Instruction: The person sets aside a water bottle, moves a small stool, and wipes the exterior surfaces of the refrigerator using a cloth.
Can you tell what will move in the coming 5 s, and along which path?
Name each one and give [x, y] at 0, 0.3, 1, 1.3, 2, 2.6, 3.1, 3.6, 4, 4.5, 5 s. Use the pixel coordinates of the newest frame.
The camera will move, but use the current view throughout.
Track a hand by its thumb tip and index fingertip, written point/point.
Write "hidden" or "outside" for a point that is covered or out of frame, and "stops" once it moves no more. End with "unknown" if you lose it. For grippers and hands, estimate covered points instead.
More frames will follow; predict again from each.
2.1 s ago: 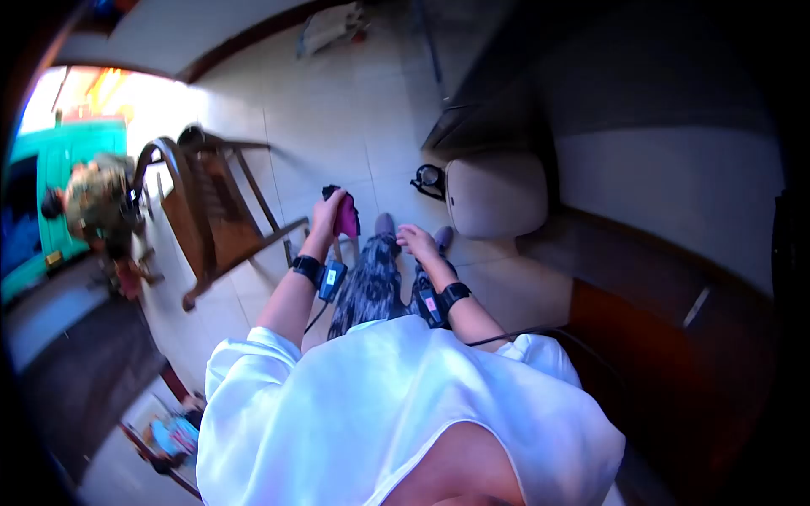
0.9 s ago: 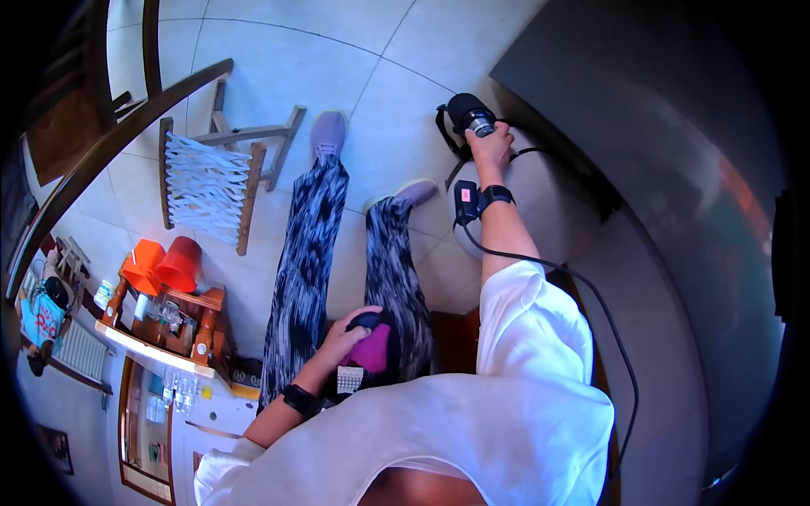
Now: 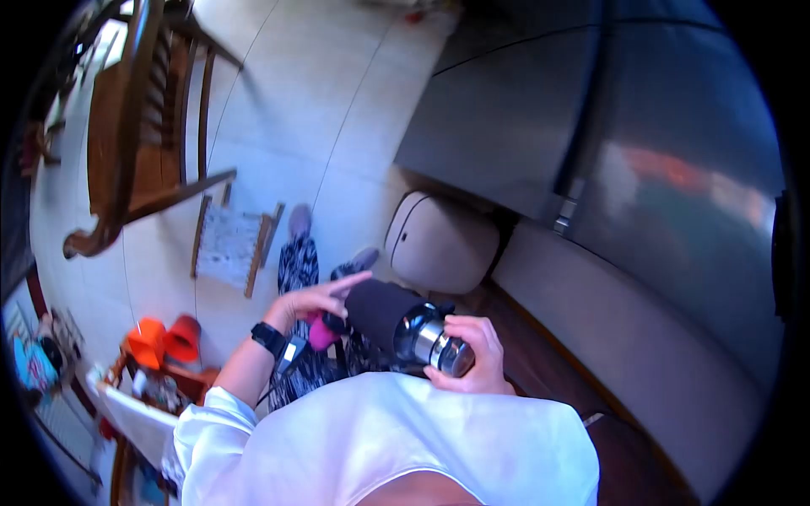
water bottle in black sleeve: [395, 320] [496, 434] outside [502, 474] outside [546, 434] [600, 468] [599, 505] outside outside outside
clear bottle lid: [454, 358] outside outside [519, 463] outside outside outside hidden hidden hidden hidden
pink and black cloth: [324, 331] [374, 378] [444, 471] [457, 474] [474, 462] [478, 452] [503, 461] [543, 505] outside outside outside
left hand: [347, 313]/[370, 277] [411, 335]/[419, 331] [530, 438]/[516, 426] [537, 439]/[520, 432] [553, 421]/[543, 420] [552, 389]/[556, 411] [587, 413]/[580, 400] [602, 493]/[580, 454] outside/[598, 481] outside/[635, 501] outside/[636, 495]
right hand: [432, 368]/[450, 329] [520, 488]/[577, 476] outside outside outside outside/[647, 491] outside/[602, 474] outside/[604, 492] outside outside outside

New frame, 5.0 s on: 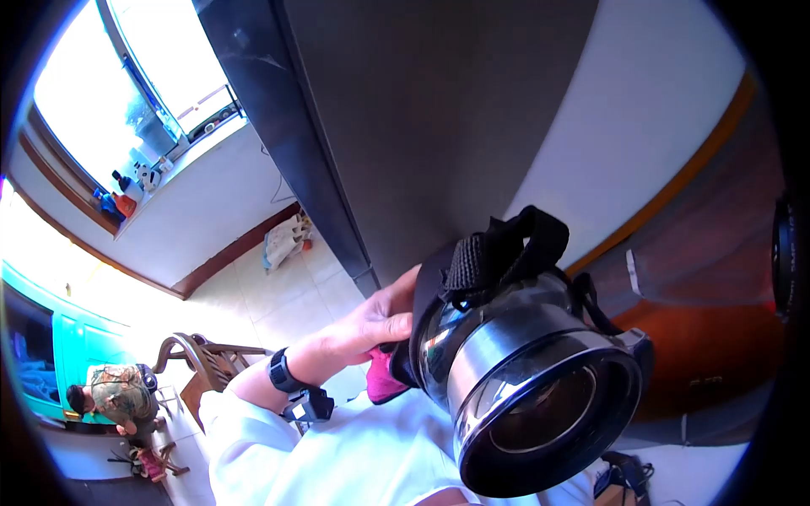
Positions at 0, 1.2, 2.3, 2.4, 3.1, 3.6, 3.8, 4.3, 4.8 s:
water bottle in black sleeve: [506, 348] [499, 350] [510, 347] [512, 347] [532, 329] [534, 340] [529, 336] [518, 329] [514, 347]
pink and black cloth: [386, 373] [382, 350] [390, 344] [391, 342] [408, 330] [420, 322] [420, 333] [409, 339] [397, 347]
left hand: [409, 325]/[449, 267] [410, 316]/[455, 240] [416, 324]/[465, 232] [411, 326]/[469, 230] unknown
right hand: [505, 362]/[539, 306] [506, 374]/[543, 308] [517, 377]/[547, 304] [517, 376]/[546, 305] [546, 384]/[595, 290] [546, 361]/[572, 287] [542, 357]/[564, 286] [517, 366]/[560, 278] [524, 368]/[558, 294]

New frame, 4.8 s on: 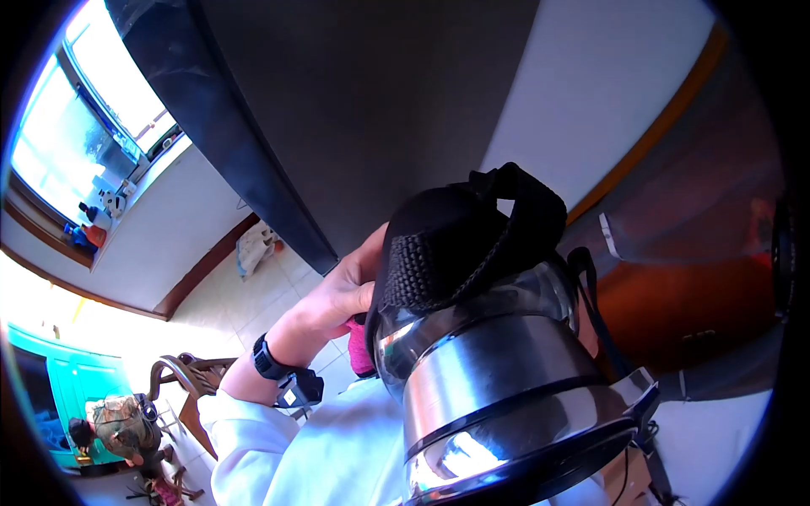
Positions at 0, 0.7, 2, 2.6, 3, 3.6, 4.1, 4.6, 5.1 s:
water bottle in black sleeve: [481, 335] [488, 318] [458, 303] [456, 312] [468, 307] [446, 286] [442, 303] [456, 307] [483, 308]
pink and black cloth: [361, 348] [363, 329] [359, 327] [345, 321] [347, 319] [315, 315] [324, 335] [346, 337] [358, 321]
left hand: [384, 301]/[423, 222] [369, 319]/[423, 190] [363, 276]/[411, 224] [351, 293]/[402, 202] [354, 295]/[404, 181] [317, 292]/[372, 152] [320, 313]/[374, 203] [357, 283]/[392, 213] [366, 298]/[410, 178]
right hand: [495, 355]/[521, 275] [504, 366]/[549, 269] [456, 333]/[494, 248] [474, 338]/[489, 258] [487, 346]/[510, 247] [459, 335]/[489, 223] [451, 356]/[477, 236] [464, 354]/[479, 242] [504, 351]/[535, 243]

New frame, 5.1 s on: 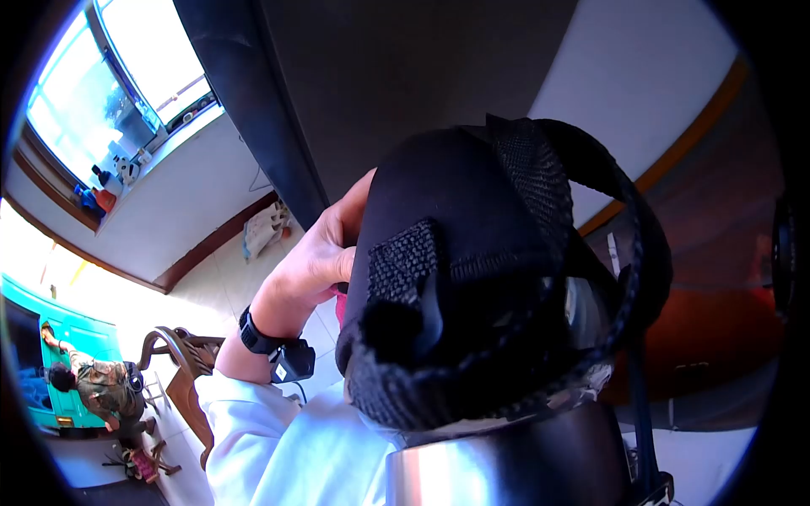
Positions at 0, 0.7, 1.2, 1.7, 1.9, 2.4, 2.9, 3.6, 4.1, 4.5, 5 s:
water bottle in black sleeve: [468, 310] [386, 281] [460, 307] [451, 316] [445, 310] [453, 289] [445, 307] [451, 303] [442, 324] [401, 290] [415, 298]
pink and black cloth: [342, 307] [211, 274] [274, 279] [316, 281] [317, 283] [319, 288] [318, 307] [347, 325] [319, 331] [275, 305] [262, 312]
left hand: [350, 284]/[413, 173] [194, 251]/[340, 82] [340, 243]/[390, 200] [336, 262]/[392, 170] [332, 254]/[392, 169] [317, 277]/[398, 151] [342, 257]/[392, 182] [370, 268]/[399, 225] [336, 289]/[384, 196] [275, 269]/[334, 152] [250, 274]/[326, 132]
right hand: [485, 358]/[529, 249] [430, 399]/[554, 167] [471, 322]/[516, 224] [461, 327]/[498, 235] [456, 335]/[501, 235] [471, 346]/[544, 252] [448, 333]/[491, 237] [450, 321]/[497, 247] [457, 345]/[485, 252] [425, 345]/[465, 217] unknown

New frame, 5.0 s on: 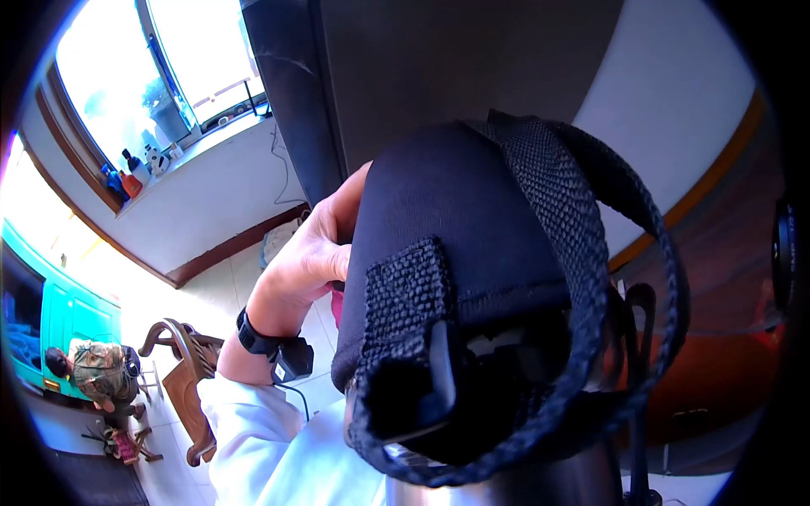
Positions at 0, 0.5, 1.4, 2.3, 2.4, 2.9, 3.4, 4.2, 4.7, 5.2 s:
water bottle in black sleeve: [471, 304] [454, 337] [469, 326] [462, 299] [460, 299] [484, 346] [475, 360] [465, 347] [460, 321] [467, 325]
pink and black cloth: [337, 306] [307, 323] [338, 340] [345, 341] [345, 341] [350, 341] [357, 348] [355, 329] [355, 313] [358, 324]
left hand: [345, 269]/[402, 162] [297, 317]/[387, 162] [348, 271]/[396, 217] [357, 241]/[400, 183] [355, 242]/[402, 175] [361, 312]/[416, 186] [361, 337]/[418, 204] [351, 325]/[409, 201] [369, 296]/[408, 184] [372, 296]/[424, 230]

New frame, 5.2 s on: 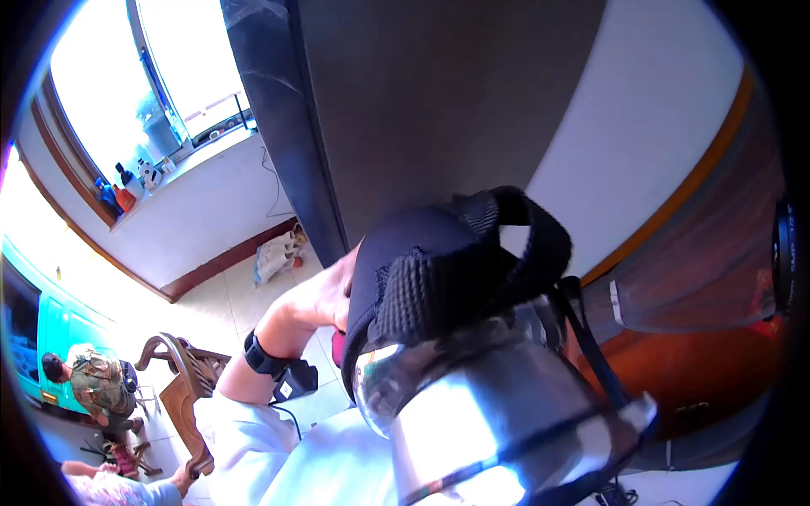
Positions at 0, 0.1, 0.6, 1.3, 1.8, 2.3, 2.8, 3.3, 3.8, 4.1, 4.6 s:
water bottle in black sleeve: [462, 348] [465, 360] [445, 326] [415, 334] [413, 336] [425, 348] [415, 349] [410, 371] [369, 383] [331, 380] [330, 378]
clear bottle lid: hidden hidden [551, 333] [452, 323] [463, 315] [465, 325] [469, 332] [430, 361] [415, 378] [356, 370] [354, 369]
pink and black cloth: [338, 348] [349, 373] [389, 395] [399, 392] [398, 391] [399, 399] [393, 392] [377, 409] [343, 416] [319, 416] [321, 421]
left hand: [350, 317]/[413, 240] [353, 334]/[410, 271] [384, 343]/[410, 327] [394, 348]/[409, 316] [390, 353]/[403, 319] [401, 355]/[429, 345] [391, 358]/[407, 324] [377, 377]/[393, 349] [340, 387]/[358, 365] [319, 390]/[329, 368] [323, 395]/[322, 389]
right hand: [465, 383]/[501, 294] [458, 384]/[492, 310] [549, 363]/[547, 281] [435, 337]/[428, 300] [435, 349]/[449, 278] [440, 362]/[444, 298] [462, 367]/[451, 297] [427, 395]/[414, 333] [380, 398]/[355, 356] [353, 394]/[344, 356] [347, 381]/[351, 359]

